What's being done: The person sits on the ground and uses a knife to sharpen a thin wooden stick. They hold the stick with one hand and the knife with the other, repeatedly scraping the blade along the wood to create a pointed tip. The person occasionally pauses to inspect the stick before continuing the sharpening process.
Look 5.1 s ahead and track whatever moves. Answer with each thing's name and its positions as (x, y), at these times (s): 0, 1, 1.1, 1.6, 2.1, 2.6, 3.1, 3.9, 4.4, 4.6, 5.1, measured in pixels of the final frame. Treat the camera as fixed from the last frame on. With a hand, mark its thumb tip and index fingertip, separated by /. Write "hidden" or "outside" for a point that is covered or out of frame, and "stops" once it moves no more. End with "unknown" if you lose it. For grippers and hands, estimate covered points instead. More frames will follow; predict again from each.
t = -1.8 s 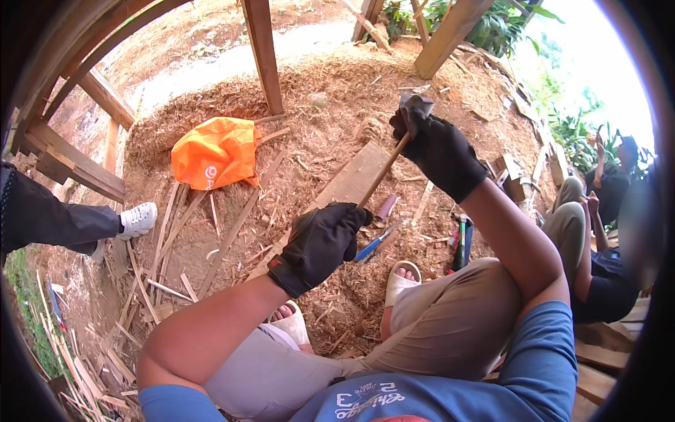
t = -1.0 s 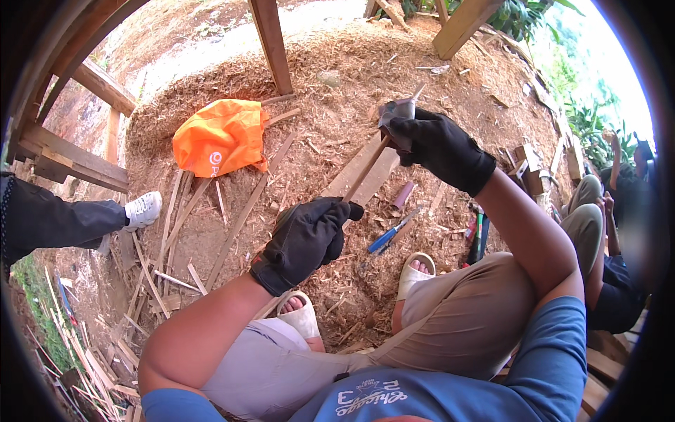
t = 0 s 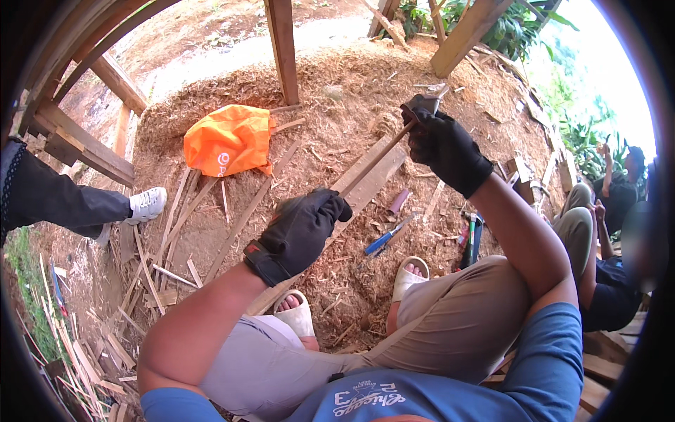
thin wooden stick: (388, 148) (380, 145) (381, 138) (394, 126) (394, 133) (387, 132) (383, 131) (396, 131) (383, 129) (393, 119) (399, 135)
folded piece of sandpaper: (421, 109) (407, 116) (369, 142) (358, 153) (374, 145) (356, 157) (361, 145) (427, 101) (419, 98) (373, 130) (395, 131)
left hand: (338, 199)/(340, 209) (335, 191)/(332, 198) (342, 188)/(335, 193) (340, 188)/(339, 187) (341, 183)/(336, 191) (340, 181)/(334, 189) (339, 178)/(328, 185) (352, 179)/(344, 179) (328, 179)/(327, 180) (331, 176)/(330, 182) (342, 191)/(336, 195)
right hand: (422, 112)/(407, 118) (401, 128)/(398, 125) (369, 158)/(365, 159) (362, 143)/(350, 158) (381, 145)/(374, 147) (364, 158)/(354, 157) (365, 165)/(360, 160) (419, 131)/(408, 124) (421, 114)/(408, 106) (379, 140)/(375, 144) (399, 136)/(393, 140)

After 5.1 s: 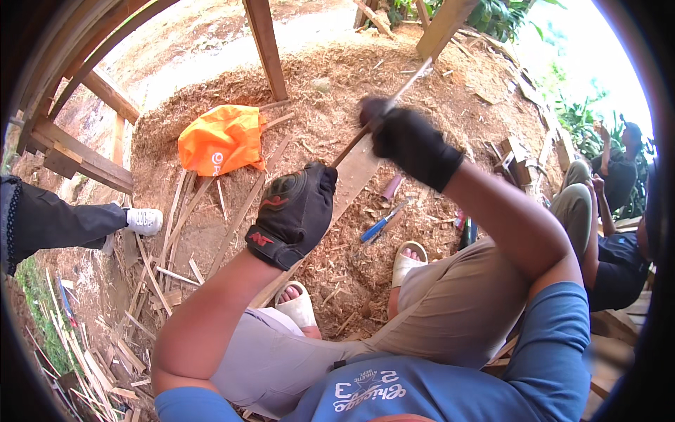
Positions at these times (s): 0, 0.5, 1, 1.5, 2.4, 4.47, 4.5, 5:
thin wooden stick: (378, 117) (379, 123) (374, 118) (377, 122) (368, 119) (361, 102) (361, 101) (368, 99)
folded piece of sandpaper: (373, 113) (340, 155) (381, 103) (398, 95) (405, 86) (398, 64) (414, 54) (425, 54)
left hand: (325, 176)/(321, 181) (317, 188)/(319, 188) (314, 179)/(315, 185) (334, 169)/(324, 177) (316, 170)/(309, 169) (313, 166)/(302, 165) (310, 166)/(299, 164) (311, 159)/(302, 160)
right hand: (377, 118)/(372, 123) (342, 159)/(341, 175) (384, 110)/(378, 110) (399, 103)/(395, 100) (403, 103)/(400, 97) (402, 94)/(387, 65) (413, 84)/(400, 54) (424, 76)/(412, 47)

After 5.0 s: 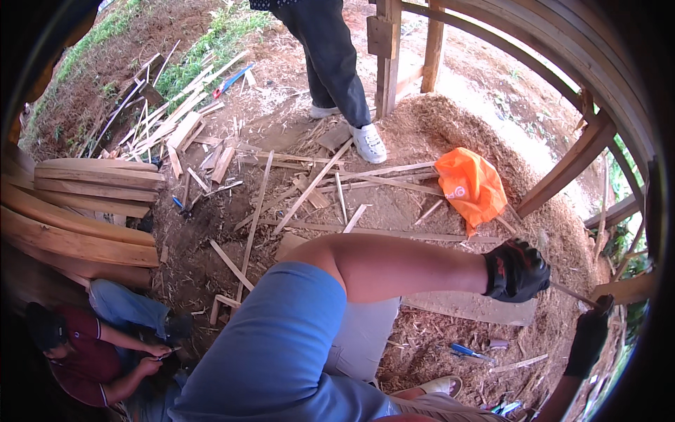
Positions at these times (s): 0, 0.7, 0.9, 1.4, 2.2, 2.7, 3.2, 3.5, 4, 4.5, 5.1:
thin wooden stick: (573, 294) (570, 294) (568, 301) (574, 309) (569, 303) (555, 289) (551, 261) (549, 264) (539, 266) stops
folded piece of sandpaper: (604, 304) (584, 294) (588, 306) (565, 298) (563, 296) (601, 334) (544, 339) (536, 345) (528, 350) (528, 345) (529, 343)
left hand: (538, 288)/(532, 281) (534, 292)/(530, 287) (533, 292)/(529, 286) (536, 300)/(532, 294) (532, 290)/(527, 285) (502, 262)/(498, 260) (490, 241)/(484, 248) (491, 241)/(487, 248) (490, 249)/(482, 247) (485, 248)/(476, 248) (484, 242)/(473, 252)
right hand: (592, 314)/(605, 294) (573, 301)/(581, 284) (572, 317)/(584, 299) (552, 311)/(558, 293) (548, 308)/(552, 295) (590, 342)/(596, 332) (545, 339)/(542, 338) (536, 344)/(536, 342) (528, 350)/(527, 353) (527, 346)/(527, 347) (530, 344)/(530, 345)

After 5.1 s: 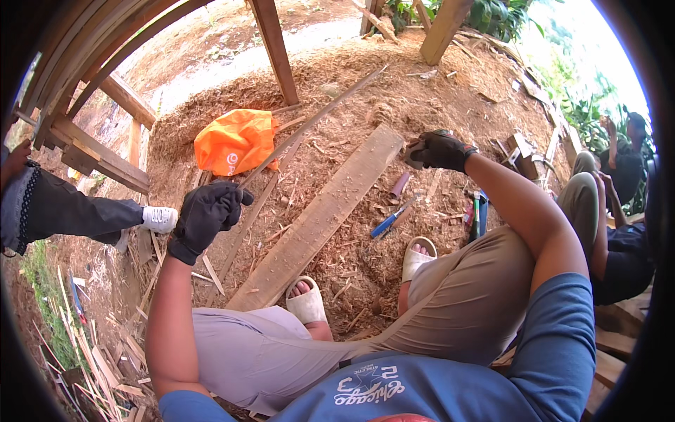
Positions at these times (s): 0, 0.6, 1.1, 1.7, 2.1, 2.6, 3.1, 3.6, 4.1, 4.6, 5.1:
thin wooden stick: (306, 126) (302, 130) (307, 222) (302, 181) (306, 219) (323, 188) (309, 180) (300, 166) (292, 163) (267, 150) (264, 150)
folded piece of sandpaper: (413, 155) (418, 154) (416, 153) (417, 155) (415, 157) (384, 159) (370, 171) (370, 168) (366, 167) (345, 214) (331, 210)
left hand: (237, 191)/(246, 204) (240, 190)/(247, 204) (283, 248)/(278, 248) (272, 213)/(265, 217) (275, 238)/(270, 238) (287, 216)/(284, 208) (278, 204)/(277, 193) (247, 185)/(247, 169) (231, 181)/(237, 169) (250, 171)/(261, 163) (291, 169)/(299, 169)
right hand: (414, 156)/(418, 153) (419, 156)/(426, 157) (417, 155)/(420, 152) (419, 156)/(422, 153) (417, 158)/(416, 152) (393, 166)/(387, 159) (373, 171)/(361, 157) (370, 166)/(372, 159) (366, 171)/(365, 165) (342, 208)/(338, 211) (330, 210)/(325, 205)

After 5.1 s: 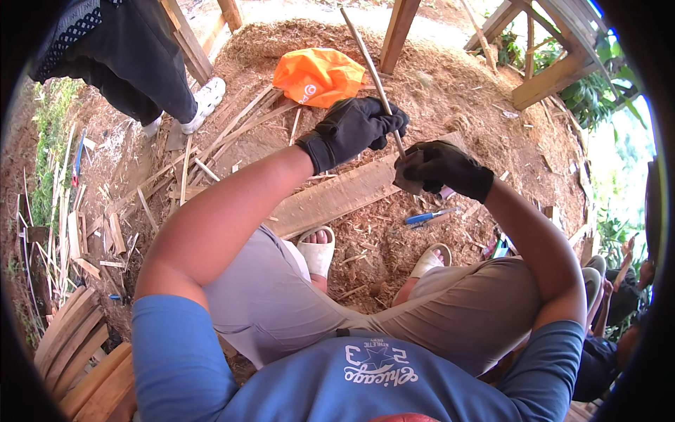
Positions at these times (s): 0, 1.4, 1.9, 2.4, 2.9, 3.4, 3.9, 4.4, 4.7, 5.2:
thin wooden stick: (380, 90) (374, 117) (369, 118) (386, 123) (385, 125) (388, 154) (394, 168) (398, 173) stops
folded piece of sandpaper: (407, 175) (420, 173) (351, 227) stops
left hand: (399, 119)/(401, 124) (384, 107)/(386, 117) (375, 109)/(380, 119) (393, 126)/(390, 127) (386, 130)/(385, 125) (394, 150)/(392, 164) (407, 169)/(398, 181) (410, 174)/(406, 183) (407, 173)/(408, 181) (405, 177)/(406, 186)
right hand: (410, 173)/(403, 168) (421, 173)/(420, 162) (404, 193)/(407, 143) (393, 237)/(349, 186) (388, 232)/(353, 185) (409, 153)/(409, 107) (406, 170)/(406, 108) (405, 176)/(406, 107) (405, 176)/(405, 106) (402, 179)/(398, 110)

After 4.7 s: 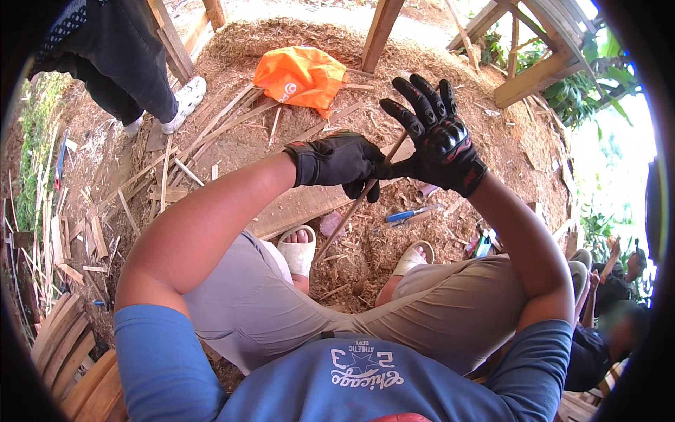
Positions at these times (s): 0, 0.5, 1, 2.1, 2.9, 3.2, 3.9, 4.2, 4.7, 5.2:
thin wooden stick: (380, 169) (378, 174) (381, 168) (363, 168) (367, 166) (366, 166) (369, 157) (361, 135) (373, 129) (372, 130)
left hand: (387, 169)/(388, 178) (385, 174)/(386, 182) (373, 181)/(381, 184) (375, 165)/(367, 179) (375, 160)/(379, 177) (374, 160)/(376, 176) (374, 153)/(378, 169) (360, 134)/(367, 138) (375, 108)/(386, 128) (374, 110)/(386, 127)
right hand: (385, 172)/(385, 101) (382, 175)/(377, 106) (370, 191)/(358, 123) (380, 172)/(377, 112) (383, 161)/(385, 106) (381, 162)/(383, 107) (384, 163)/(386, 107) (361, 212)/(348, 154) (360, 238)/(335, 187) (360, 238)/(335, 190)

